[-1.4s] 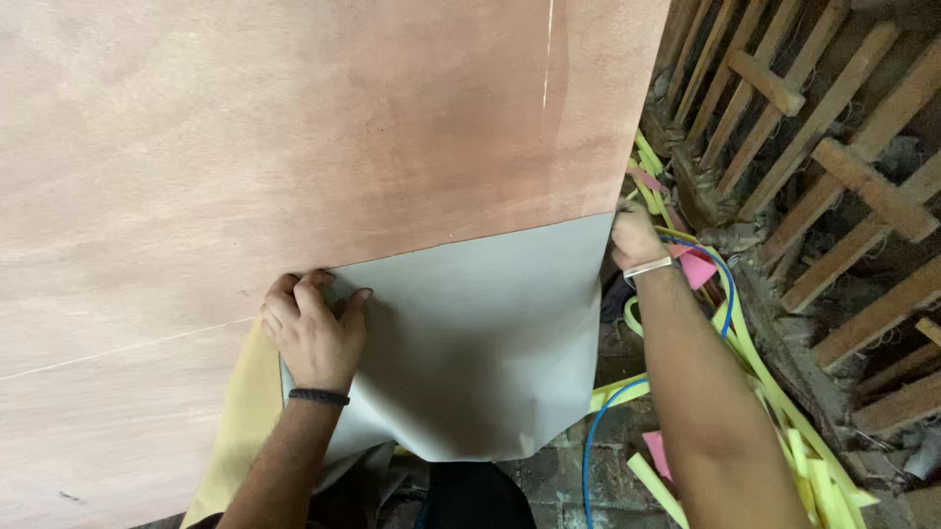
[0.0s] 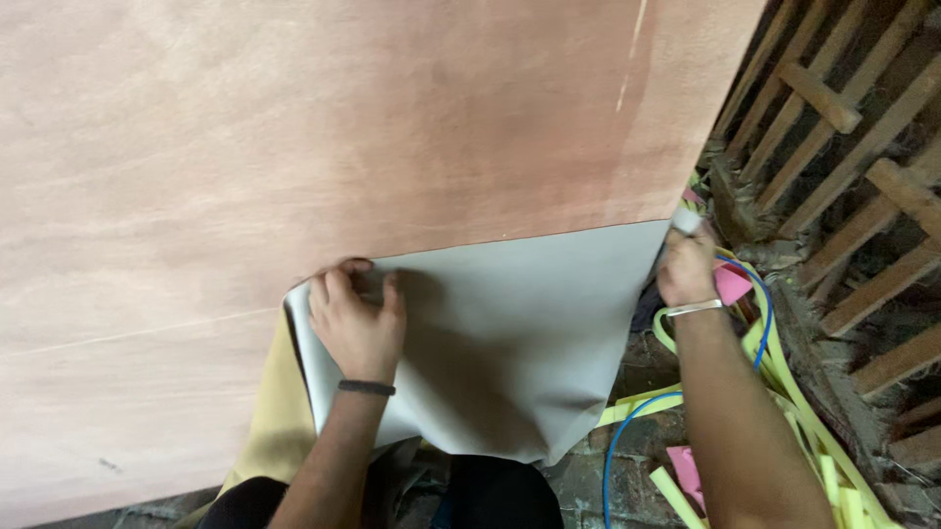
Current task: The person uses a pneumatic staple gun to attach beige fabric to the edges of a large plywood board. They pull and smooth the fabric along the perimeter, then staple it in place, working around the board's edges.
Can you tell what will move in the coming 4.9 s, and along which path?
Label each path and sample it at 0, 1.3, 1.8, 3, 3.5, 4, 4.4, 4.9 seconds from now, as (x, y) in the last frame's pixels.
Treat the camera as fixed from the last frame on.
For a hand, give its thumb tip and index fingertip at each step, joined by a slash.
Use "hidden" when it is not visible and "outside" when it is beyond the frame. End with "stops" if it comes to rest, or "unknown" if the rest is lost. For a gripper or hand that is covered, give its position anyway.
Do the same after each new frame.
large beige fabric sheet: (478, 353) (493, 361) (514, 363) (525, 365) (521, 373) (498, 375) (459, 373) (455, 389)
blue pneumatic staple gun: hidden hidden hidden (660, 499) (692, 302) (636, 301) (591, 307) (570, 311)
left hand: (390, 279)/(364, 272) (487, 269)/(503, 248) (486, 279)/(515, 261) (489, 283)/(522, 261) (489, 283)/(520, 260) (489, 288)/(518, 261) (382, 308)/(374, 275) (346, 442)/(365, 398)
right hand: (653, 212)/(656, 192) (669, 224)/(634, 208) outside (647, 466)/(655, 474) (655, 305)/(668, 290) (608, 308)/(617, 299) (559, 314)/(570, 305) (536, 314)/(550, 300)

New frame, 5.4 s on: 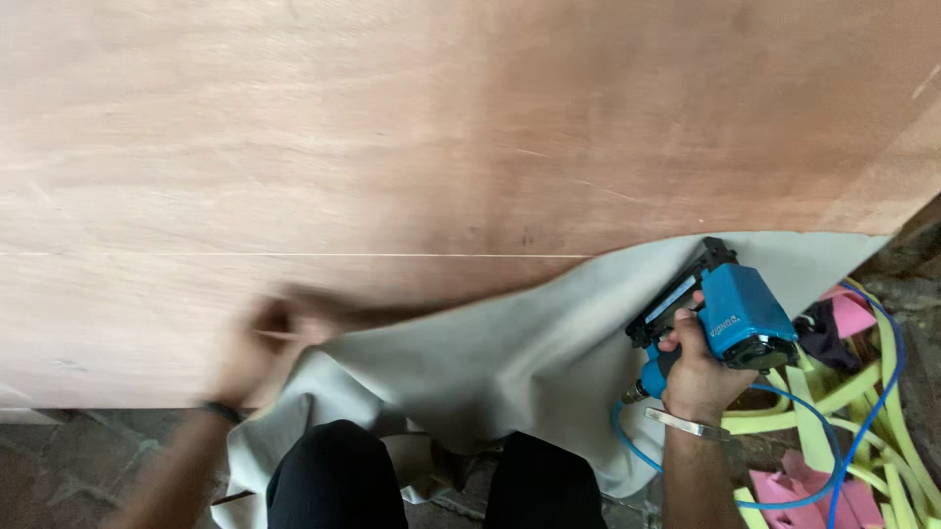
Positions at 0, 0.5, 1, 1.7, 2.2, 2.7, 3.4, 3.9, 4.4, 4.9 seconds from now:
large beige fabric sheet: (493, 367) (471, 346) (470, 334) (408, 329) (409, 372) (463, 359) (267, 331) (191, 370) (19, 413) outside
blue pneumatic staple gun: (725, 316) (728, 313) (704, 319) (484, 305) (456, 335) (371, 392) (54, 457) outside outside outside
left hand: (307, 336)/(295, 324) (253, 288)/(258, 277) (251, 261)/(214, 266) (246, 239)/(203, 243) (214, 349)/(210, 339) (133, 500)/(131, 482) outside outside outside outside
right hand: (680, 311)/(710, 296) (681, 310)/(709, 293) (658, 315)/(682, 302) (453, 316)/(471, 343) (434, 340)/(450, 344) (349, 427)/(391, 442) (3, 458)/(43, 450) outside outside outside

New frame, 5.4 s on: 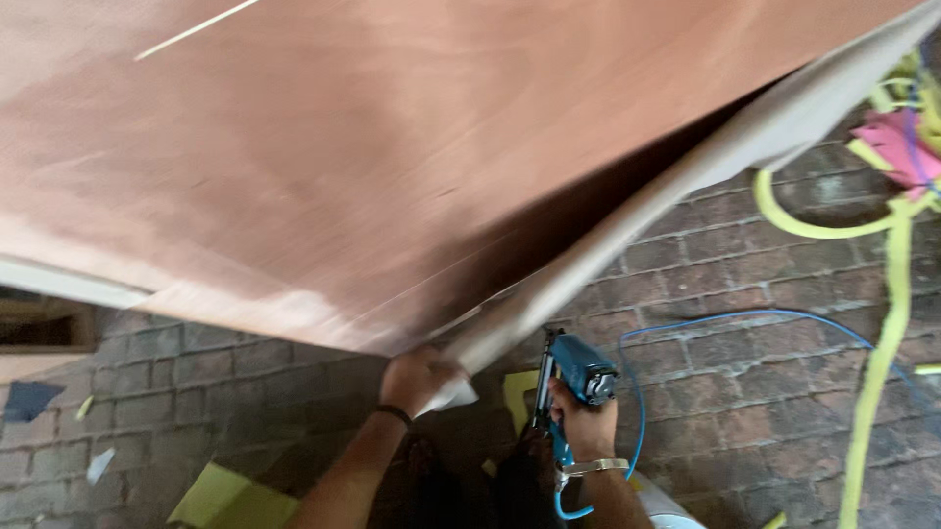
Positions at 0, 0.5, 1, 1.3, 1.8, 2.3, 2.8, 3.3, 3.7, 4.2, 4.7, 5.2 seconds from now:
large beige fabric sheet: (662, 198) (508, 282) (424, 293) (407, 301) (402, 311) (401, 311) (395, 313) (392, 312) (447, 255) (441, 243) (450, 259) (486, 274)
blue pneumatic staple gun: (578, 373) (476, 352) (418, 333) (404, 331) (391, 330) (382, 322) (371, 325) (374, 332) (441, 321) (470, 325) (491, 320) (546, 268)
left hand: (456, 370)/(453, 376) (336, 361)/(328, 361) (296, 343)/(275, 342) (293, 334)/(269, 347) (292, 348)/(286, 350) (295, 330)/(274, 332) (293, 328)/(272, 331) (282, 333)/(262, 331) (355, 360)/(349, 361) (387, 350)/(383, 349) (393, 351)/(398, 333) (463, 257)/(463, 238)
right hand: (551, 383)/(557, 376) (459, 367)/(464, 365) (402, 348)/(415, 338) (388, 346)/(401, 344) (376, 347)/(388, 332) (369, 336)/(379, 332) (359, 339)/(372, 327) (371, 351)/(374, 337) (443, 335)/(445, 320) (463, 339)/(474, 337) (475, 332)/(482, 326) (525, 271)/(533, 268)

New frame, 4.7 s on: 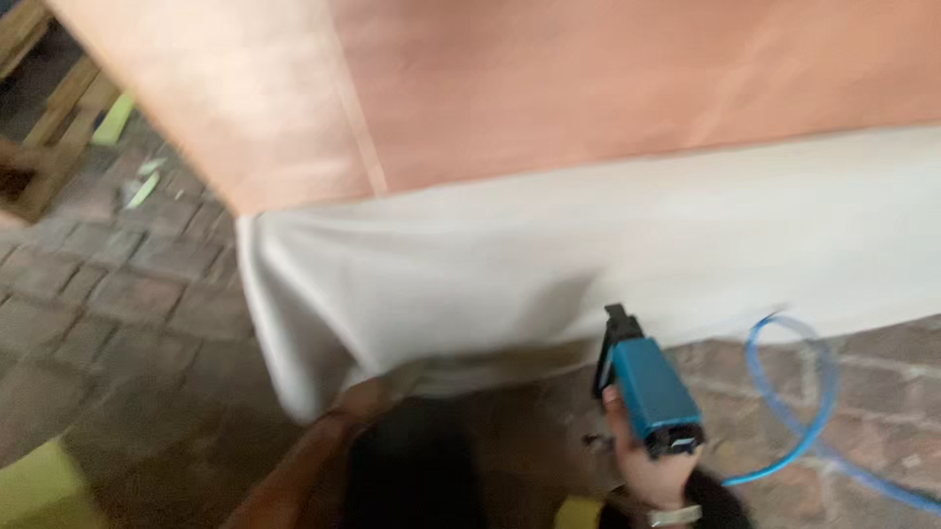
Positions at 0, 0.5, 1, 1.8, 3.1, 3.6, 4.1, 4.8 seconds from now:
large beige fabric sheet: (588, 257) (811, 258) (874, 269) outside outside outside outside outside
blue pneumatic staple gun: (648, 389) (869, 310) outside outside outside outside outside outside
left hand: (431, 379)/(446, 352) (728, 192)/(768, 132) (730, 203)/(756, 188) outside outside outside outside outside
right hand: (604, 401)/(620, 395) (810, 302)/(823, 304) outside outside outside outside outside outside

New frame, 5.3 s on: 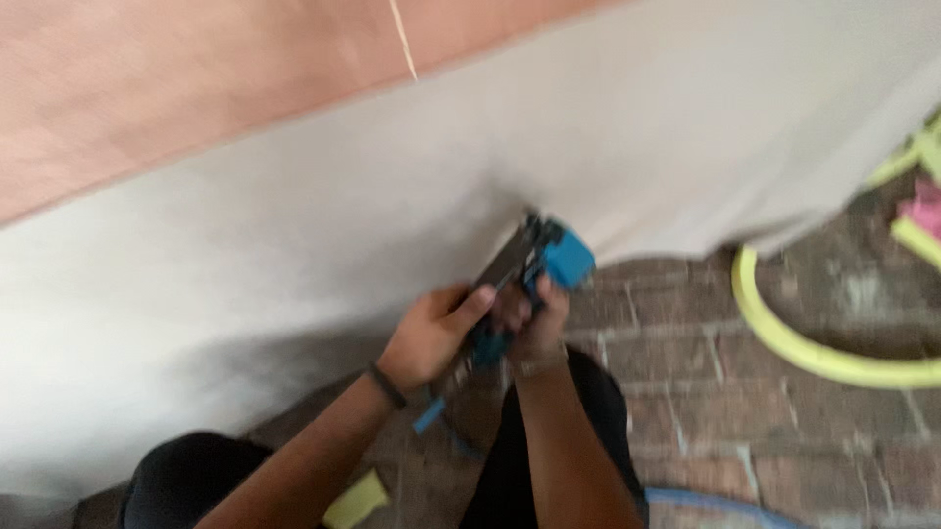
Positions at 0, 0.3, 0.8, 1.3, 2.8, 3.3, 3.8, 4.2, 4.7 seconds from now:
large beige fabric sheet: (426, 206) (426, 206) (434, 195) (381, 213) (98, 298) (22, 329) outside outside outside
blue pneumatic staple gun: (541, 267) (574, 218) (701, 75) (549, 125) (462, 152) (300, 222) (157, 271) (47, 304) outside
left hand: (490, 295)/(488, 306) (467, 239)/(445, 211) (309, 125)/(279, 114) (286, 111)/(261, 108) (39, 186)/(18, 196) outside outside outside outside
right hand: (541, 278)/(518, 296) (547, 236)/(533, 216) (651, 94)/(655, 81) (506, 139)/(516, 130) (420, 177)/(429, 152) (268, 244)/(272, 227) (124, 295)/(144, 272) (27, 337)/(53, 333) outside

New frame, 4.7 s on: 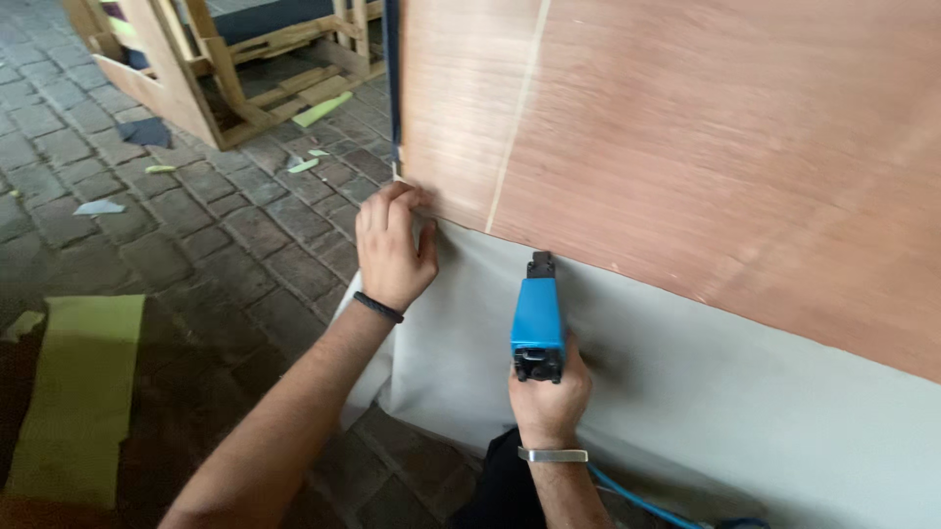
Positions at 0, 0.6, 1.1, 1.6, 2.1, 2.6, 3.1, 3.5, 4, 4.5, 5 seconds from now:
large beige fabric sheet: (632, 382) (604, 366) (598, 361) (637, 387) (564, 345) (627, 400) (413, 373) stops
blue pneumatic staple gun: (538, 319) (473, 302) (434, 281) (538, 363) (639, 409) (632, 379) (575, 364) outside hidden hidden hidden
left hand: (422, 227)/(421, 196) (406, 228)/(385, 220) (397, 229)/(378, 227) (401, 239)/(376, 224) (450, 358)/(433, 345) (572, 395)/(544, 354) outside unknown
right hand: (520, 345)/(542, 326) (469, 329)/(490, 299) (435, 313)/(455, 277) (534, 382)/(560, 345) (642, 438)/(663, 396) (642, 414)/(651, 391) (582, 416)/(577, 360) outside unknown

